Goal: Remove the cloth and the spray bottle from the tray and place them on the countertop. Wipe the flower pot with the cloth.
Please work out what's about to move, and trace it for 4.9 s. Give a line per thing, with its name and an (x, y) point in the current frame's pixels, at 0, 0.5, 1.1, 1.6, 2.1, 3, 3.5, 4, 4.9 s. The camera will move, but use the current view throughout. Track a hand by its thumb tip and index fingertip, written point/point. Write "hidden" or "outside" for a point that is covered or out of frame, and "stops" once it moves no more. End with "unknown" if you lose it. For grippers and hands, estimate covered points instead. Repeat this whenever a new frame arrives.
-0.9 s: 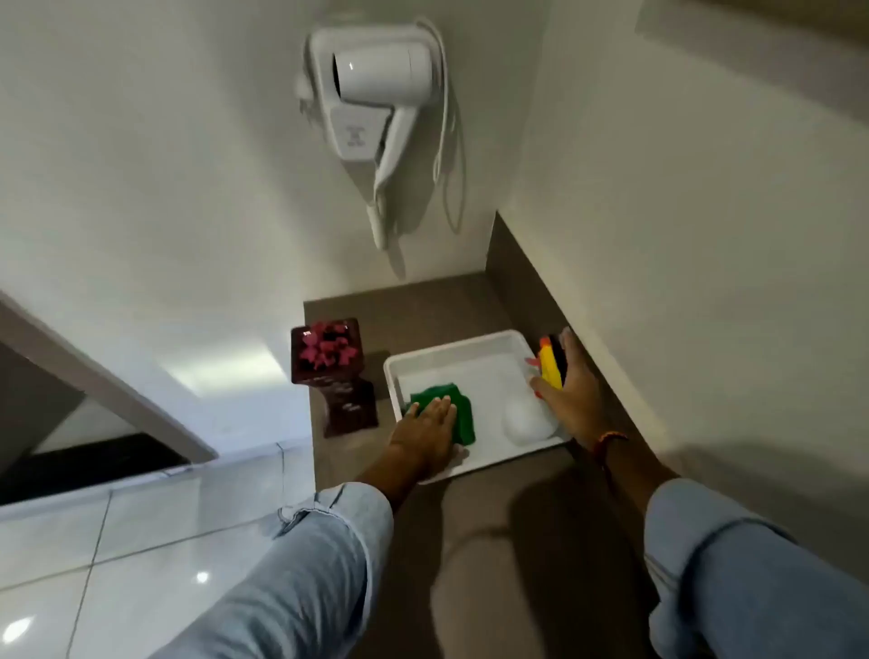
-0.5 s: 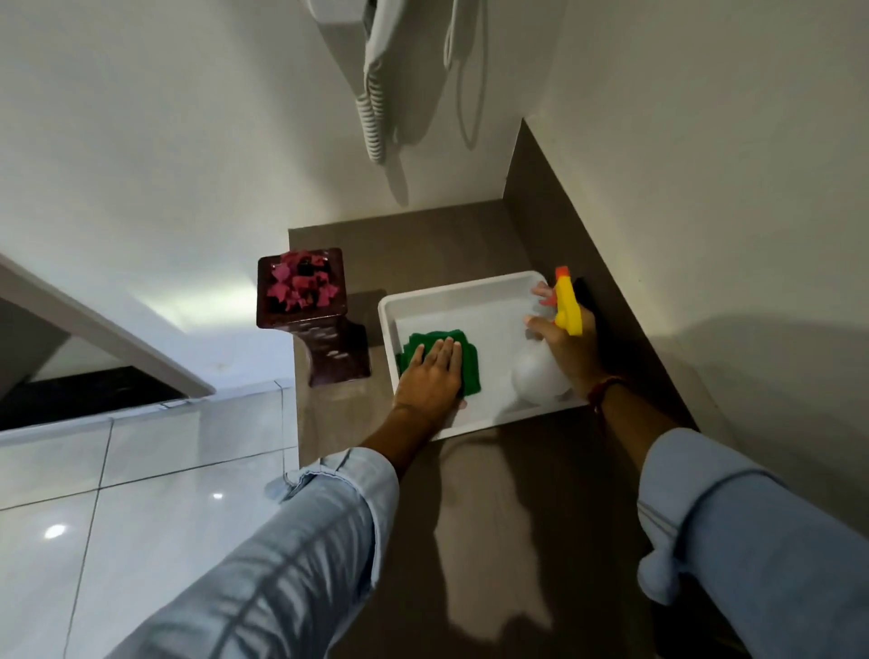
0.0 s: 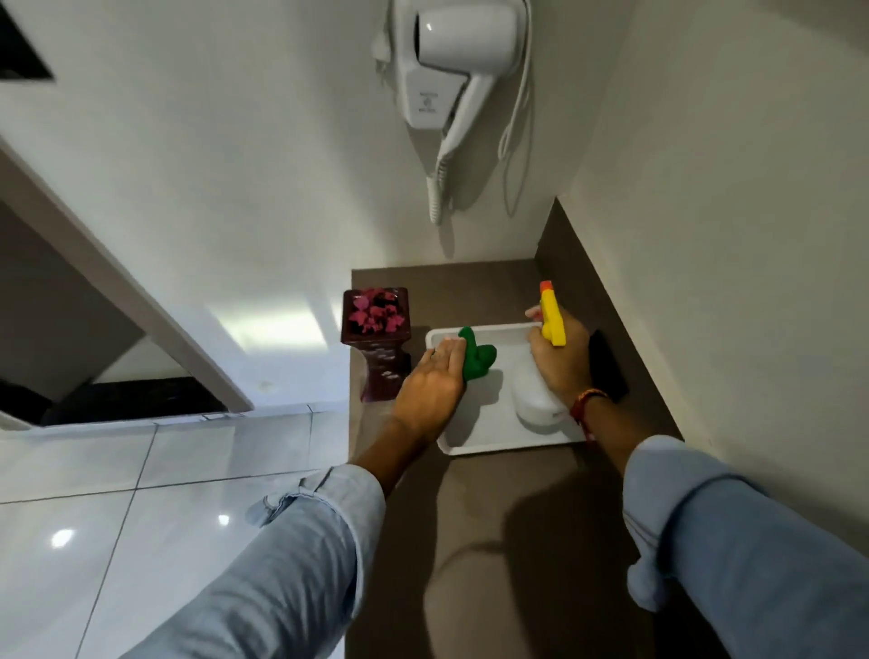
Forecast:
green cloth: (472, 357) (328, 433) (370, 418) (379, 404) (368, 388) (362, 361) (369, 369) (374, 376) (373, 411)
white spray bottle with yellow nozzle: (543, 371) (407, 523) (506, 401) (567, 384) (546, 404) stops
left hand: (462, 373)/(460, 335) (329, 451)/(320, 434) (372, 429)/(361, 414) (377, 415)/(370, 403) (368, 398)/(365, 393) (364, 361)/(350, 371) unknown
right hand: (536, 331)/(531, 317) (398, 437)/(400, 460) (506, 356)/(505, 349) (554, 352)/(574, 328) (472, 373)/(492, 385) (398, 339)/(384, 278) stops

